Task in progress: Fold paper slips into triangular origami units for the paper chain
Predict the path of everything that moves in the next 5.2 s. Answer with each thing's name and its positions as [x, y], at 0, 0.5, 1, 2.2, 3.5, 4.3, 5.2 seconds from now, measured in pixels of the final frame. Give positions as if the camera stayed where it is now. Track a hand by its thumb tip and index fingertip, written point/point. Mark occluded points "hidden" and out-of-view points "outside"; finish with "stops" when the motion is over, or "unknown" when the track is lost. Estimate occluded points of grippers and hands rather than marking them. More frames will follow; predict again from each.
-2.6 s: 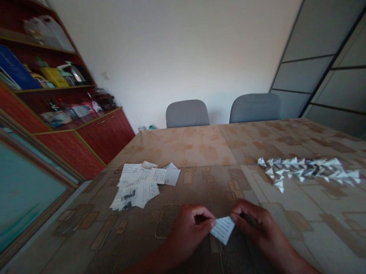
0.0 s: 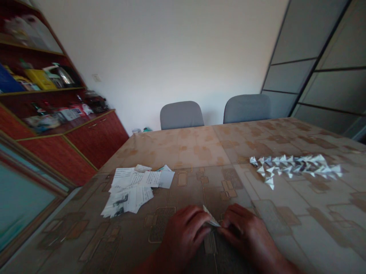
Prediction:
folded printed paper slip: [212, 219] [213, 223] [216, 227] [219, 230] [215, 223] [215, 221] [214, 216]
left hand: [210, 225]/[211, 225] [212, 226]/[212, 228] [214, 232]/[210, 233] [214, 232]/[213, 230] [207, 227]/[208, 233] [207, 229]/[208, 234] [222, 258]/[223, 243]
right hand: [222, 226]/[226, 232] [221, 224]/[227, 235] [230, 218]/[218, 211] [221, 224]/[214, 223] [222, 227]/[224, 233] [222, 218]/[226, 226] [221, 215]/[225, 222]

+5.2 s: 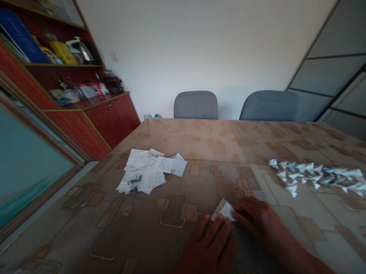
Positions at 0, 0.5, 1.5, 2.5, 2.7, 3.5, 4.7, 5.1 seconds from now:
left hand: [232, 253]/[233, 239] [233, 253]/[233, 240] [232, 252]/[232, 238] [230, 242]/[232, 235] [229, 241]/[231, 233] [228, 242]/[232, 232] [216, 238]/[221, 227] [215, 239]/[219, 227]
right hand: [233, 212]/[236, 219] [229, 206]/[233, 214] [228, 204]/[234, 212] [237, 207]/[236, 192] [243, 209]/[241, 193] [235, 210]/[233, 193] [243, 228]/[237, 224] [227, 229]/[229, 227]

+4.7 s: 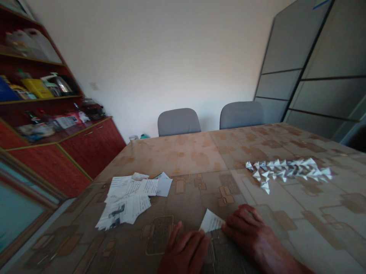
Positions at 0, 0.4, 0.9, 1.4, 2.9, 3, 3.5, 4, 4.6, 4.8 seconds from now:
left hand: [203, 255]/[208, 242] [202, 257]/[206, 242] [214, 270]/[208, 239] [203, 262]/[206, 241] [208, 270]/[202, 234] [203, 268]/[198, 235] [210, 240]/[213, 235] [205, 233]/[209, 213] [205, 224]/[210, 222] [204, 225]/[208, 234]
right hand: [228, 237]/[224, 235] [216, 243]/[218, 240] [228, 235]/[229, 236] [227, 231]/[231, 236] [227, 231]/[228, 238] [226, 232]/[229, 239] [228, 222]/[226, 227] [222, 228]/[218, 224] [221, 230]/[223, 235] [219, 233]/[217, 234]

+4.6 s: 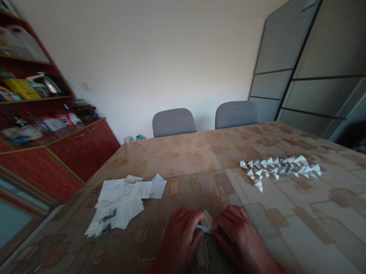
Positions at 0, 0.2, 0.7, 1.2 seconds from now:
folded printed paper slip: [205, 224] [206, 225] [209, 237] [208, 244]
left hand: [199, 226]/[204, 223] [198, 226]/[202, 235] [209, 246]/[206, 243] [198, 250]/[199, 253]
right hand: [216, 230]/[217, 236] [213, 234]/[211, 235] [212, 240]/[219, 244] [215, 240]/[222, 251]

